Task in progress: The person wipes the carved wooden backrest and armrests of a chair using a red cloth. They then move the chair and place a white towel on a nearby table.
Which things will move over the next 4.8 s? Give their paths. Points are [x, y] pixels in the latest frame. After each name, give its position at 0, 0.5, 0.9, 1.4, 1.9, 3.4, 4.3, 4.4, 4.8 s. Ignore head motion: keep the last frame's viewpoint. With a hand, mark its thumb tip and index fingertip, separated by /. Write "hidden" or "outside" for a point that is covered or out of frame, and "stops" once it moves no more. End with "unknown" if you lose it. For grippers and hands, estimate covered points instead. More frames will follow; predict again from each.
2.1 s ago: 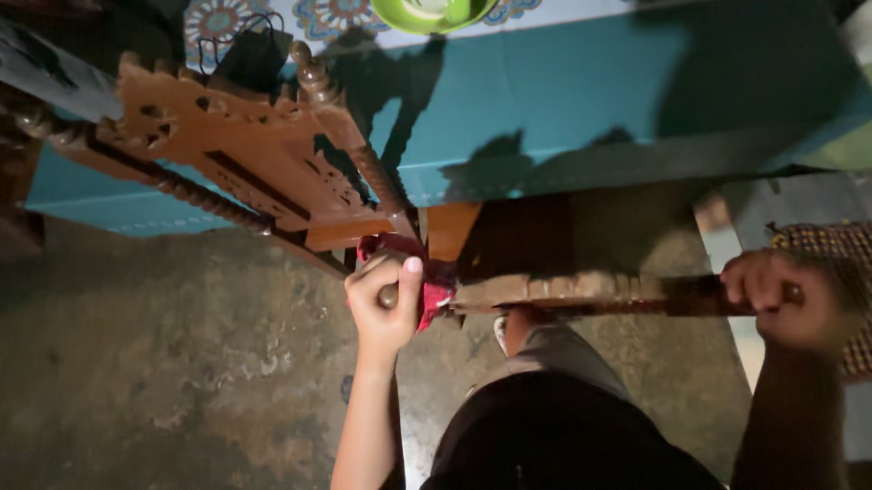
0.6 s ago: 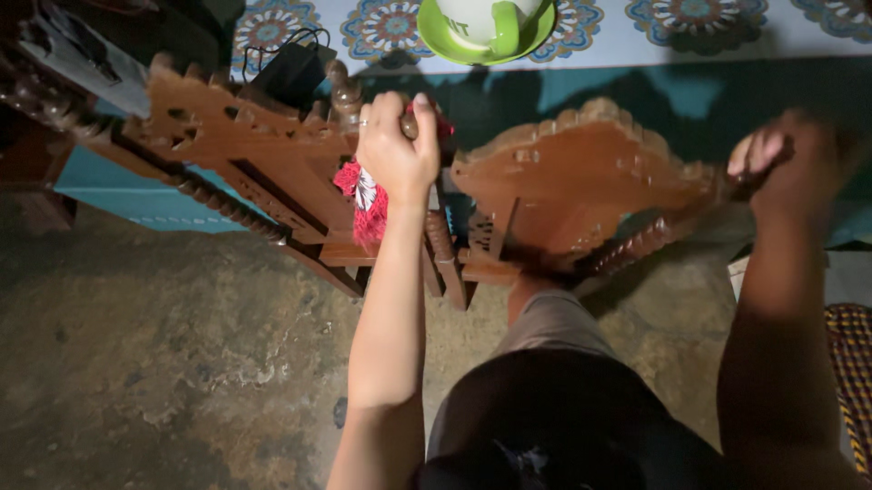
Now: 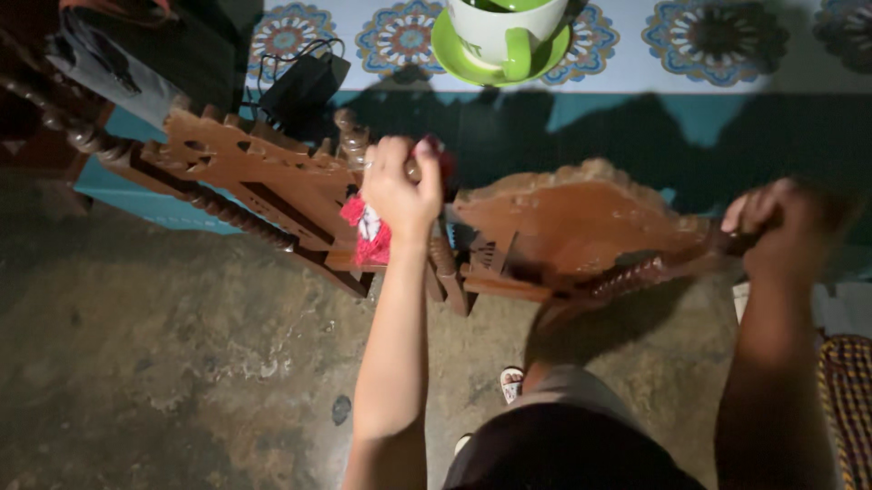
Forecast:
carved wooden chair: [572, 231] [564, 231] [539, 217] [539, 204] [493, 227] stops
red patterned cloth: [371, 225] [369, 238] [372, 240] [454, 253] [772, 325] outside outside outside outside
left hand: [423, 142]/[417, 152] [419, 159]/[414, 165] [420, 153]/[412, 165] [455, 198]/[450, 218] [797, 261]/[780, 247] outside outside outside outside
right hand: [782, 191]/[770, 228] [777, 186]/[756, 226] [762, 179]/[754, 176] [791, 165]/[754, 190] [822, 271]/[836, 227] outside outside outside outside

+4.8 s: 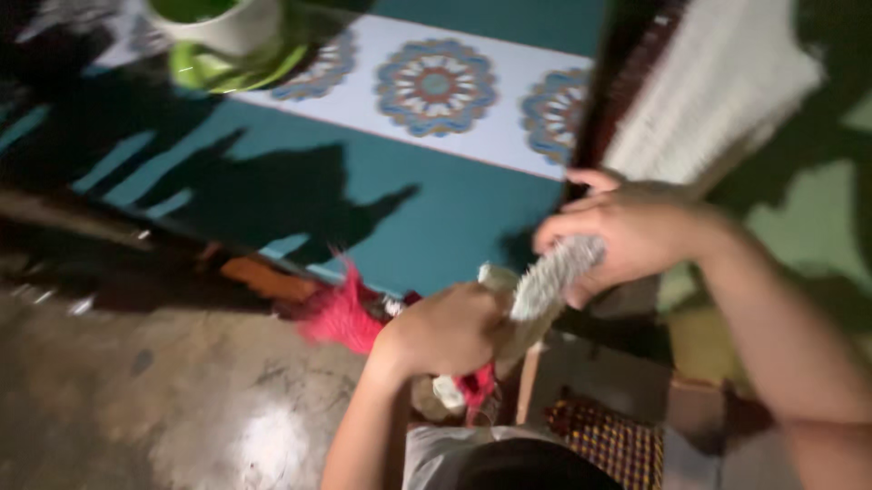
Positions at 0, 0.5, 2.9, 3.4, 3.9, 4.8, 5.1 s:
red patterned cloth: [357, 320] outside outside outside outside outside outside
white towel: [661, 150] [527, 381] [166, 175] [103, 185] [11, 199] outside outside
left hand: [503, 333]/[498, 329] outside outside outside outside outside outside
right hand: [571, 304]/[540, 248] [554, 263]/[538, 214] unknown

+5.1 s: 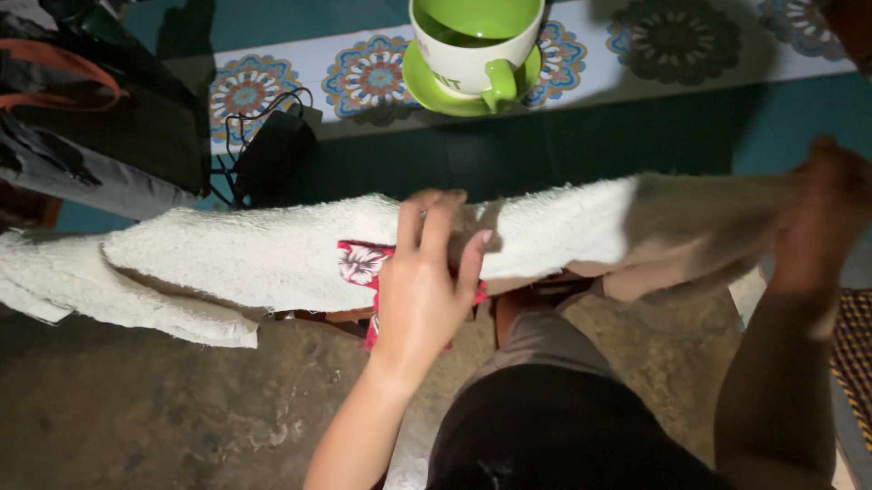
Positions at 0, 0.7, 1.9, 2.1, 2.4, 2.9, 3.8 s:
red patterned cloth: [371, 272] [700, 330] outside outside outside outside outside
left hand: [484, 236]/[462, 195] [723, 247]/[728, 225] outside outside outside outside outside
right hand: [815, 160]/[802, 186] [627, 346]/[641, 280] outside outside outside outside outside

